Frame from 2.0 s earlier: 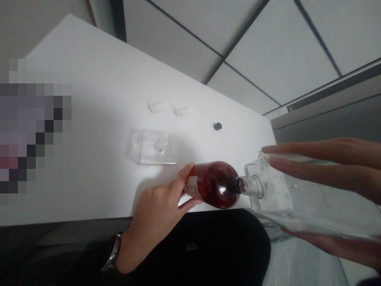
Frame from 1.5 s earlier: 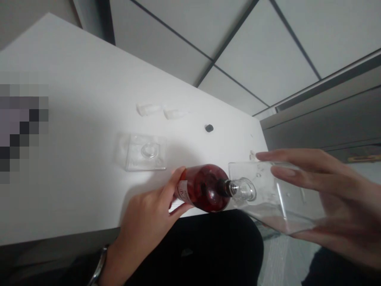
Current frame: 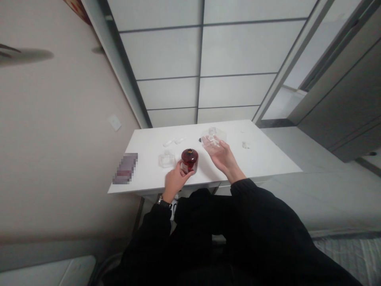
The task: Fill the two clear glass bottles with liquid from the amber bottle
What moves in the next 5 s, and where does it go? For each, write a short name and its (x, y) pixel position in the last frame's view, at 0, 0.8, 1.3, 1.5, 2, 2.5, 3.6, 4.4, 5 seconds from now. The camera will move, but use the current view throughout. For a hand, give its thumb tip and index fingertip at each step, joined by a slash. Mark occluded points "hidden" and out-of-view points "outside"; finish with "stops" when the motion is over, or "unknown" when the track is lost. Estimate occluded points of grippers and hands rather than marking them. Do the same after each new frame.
amber bottle: (189, 160) (193, 167) (198, 168) (197, 167) (198, 166) stops
clear square glass bottle: (214, 139) (206, 142) (206, 143) (204, 143) (202, 141) (198, 140) (184, 139) (180, 140) (188, 139)
right hand: (219, 139)/(215, 136) (214, 136)/(204, 135) (207, 142)/(210, 133) (205, 144)/(208, 134) (200, 146)/(206, 130) (197, 145)/(200, 129) (182, 149)/(185, 129) (178, 151)/(179, 131) (188, 149)/(189, 127)

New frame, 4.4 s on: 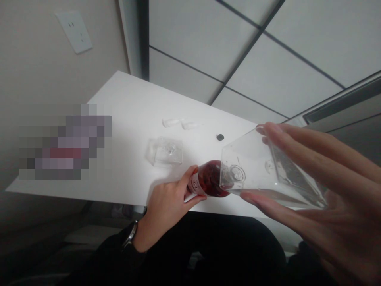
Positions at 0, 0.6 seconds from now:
right hand: (244, 202)/(266, 134) (260, 195)/(298, 133)

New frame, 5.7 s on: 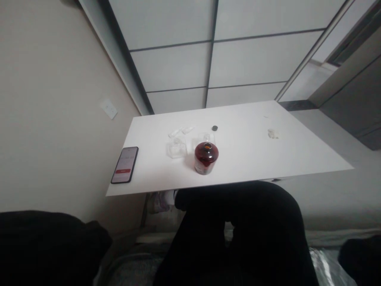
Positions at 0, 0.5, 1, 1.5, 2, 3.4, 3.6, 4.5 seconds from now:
amber bottle: (205, 157) (205, 157) (205, 157) (205, 157) (205, 157) (226, 143) (226, 143) (222, 142)
clear square glass bottle: (177, 149) (177, 149) (177, 149) (175, 147) (176, 147) (184, 166) (184, 165) (184, 163)

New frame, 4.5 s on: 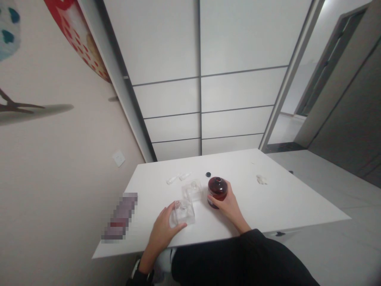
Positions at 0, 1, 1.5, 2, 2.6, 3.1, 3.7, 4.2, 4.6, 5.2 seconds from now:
amber bottle: (217, 191) (216, 192) (217, 191) (217, 190) (217, 191) (218, 193) (215, 211) (209, 208) stops
clear square glass bottle: (183, 213) (182, 213) (183, 213) (183, 212) (183, 212) (184, 214) (191, 220) (195, 224) stops
left hand: (181, 222)/(177, 203) (181, 222)/(178, 201) (181, 222)/(178, 201) (181, 221)/(177, 201) (182, 221)/(178, 201) (182, 223)/(178, 202) (191, 235)/(185, 209) (192, 243)/(186, 208) (192, 241)/(187, 206) (193, 239)/(187, 204)
right hand: (208, 195)/(217, 180) (208, 195)/(217, 180) (208, 195)/(218, 180) (208, 195)/(218, 180) (208, 195)/(219, 181) (209, 199)/(220, 185) (213, 219)/(209, 197) (220, 214)/(202, 191) stops

